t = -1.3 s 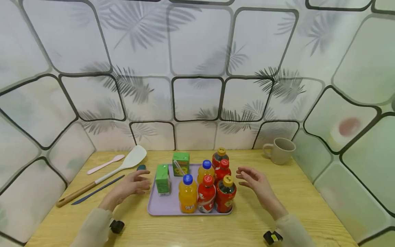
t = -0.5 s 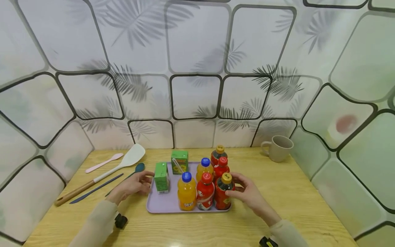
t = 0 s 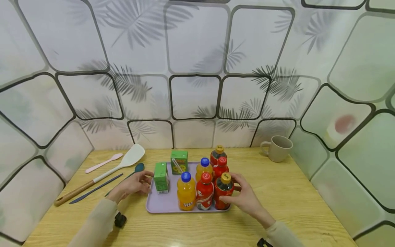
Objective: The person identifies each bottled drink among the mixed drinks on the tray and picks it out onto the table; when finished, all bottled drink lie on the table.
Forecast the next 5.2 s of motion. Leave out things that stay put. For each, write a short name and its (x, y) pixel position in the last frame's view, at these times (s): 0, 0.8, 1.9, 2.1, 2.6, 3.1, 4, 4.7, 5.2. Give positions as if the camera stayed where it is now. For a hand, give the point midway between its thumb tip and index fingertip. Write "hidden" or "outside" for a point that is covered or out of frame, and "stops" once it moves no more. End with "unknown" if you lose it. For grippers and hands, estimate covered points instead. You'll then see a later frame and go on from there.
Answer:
dark tea bottle with yellow cap and red label: (223, 192) (243, 181) (269, 165) (271, 164) (278, 164) (282, 164) stops
right hand: (222, 184) (244, 173) (272, 157) (274, 155) (280, 155) (285, 156) (286, 155) (290, 156) (270, 160)

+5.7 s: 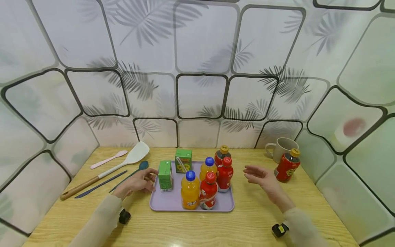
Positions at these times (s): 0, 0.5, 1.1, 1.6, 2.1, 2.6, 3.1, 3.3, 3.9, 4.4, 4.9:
red and white bottle with red cap: (225, 174) (225, 174) (225, 174) (225, 175) (230, 173) (242, 173) (257, 174) (264, 174) (284, 175) (297, 177) (300, 179)
right hand: (246, 170) (231, 170) (225, 169) (224, 170) (231, 167) (243, 166) (259, 167) (268, 167) (288, 169) (301, 170) (304, 171)

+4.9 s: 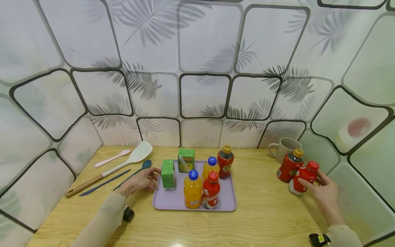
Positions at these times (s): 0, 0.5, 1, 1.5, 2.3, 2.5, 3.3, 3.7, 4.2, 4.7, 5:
red and white bottle with red cap: (210, 191) (210, 191) (210, 191) (210, 191) (210, 191) (210, 191) (210, 191) (210, 191) (211, 191) (218, 190) (224, 188)
right hand: (307, 172) (307, 171) (309, 169) (313, 165) (254, 171) (245, 172) (222, 179) (214, 183) (209, 185) (218, 183) (223, 180)

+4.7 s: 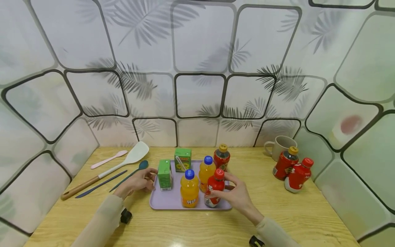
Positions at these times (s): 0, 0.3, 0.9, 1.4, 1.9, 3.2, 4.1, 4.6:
red and white bottle with red cap: (215, 189) (220, 187) (232, 180) (243, 175) (253, 170) (269, 165) (272, 163) (272, 163)
right hand: (214, 181) (220, 179) (233, 172) (245, 167) (255, 163) (270, 157) (273, 155) (273, 155)

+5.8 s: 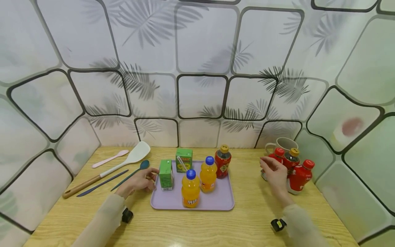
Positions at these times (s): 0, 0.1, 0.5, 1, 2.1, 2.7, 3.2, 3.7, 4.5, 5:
orange soda bottle with blue cap: (208, 175) (208, 175) (208, 175) (208, 175) (208, 175) (212, 176) (226, 174) (238, 173) (257, 175) (265, 177)
right hand: (261, 158) (256, 160) (242, 165) (228, 171) (207, 167) (211, 167) (225, 164) (238, 162) (259, 165) (268, 167)

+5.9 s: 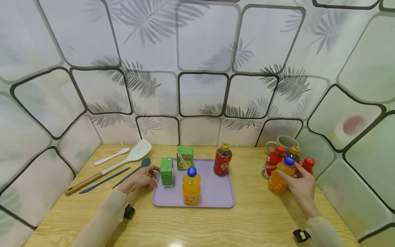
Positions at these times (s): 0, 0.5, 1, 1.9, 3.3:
right hand: (285, 165) (286, 165) (287, 165) (287, 165) (274, 164)

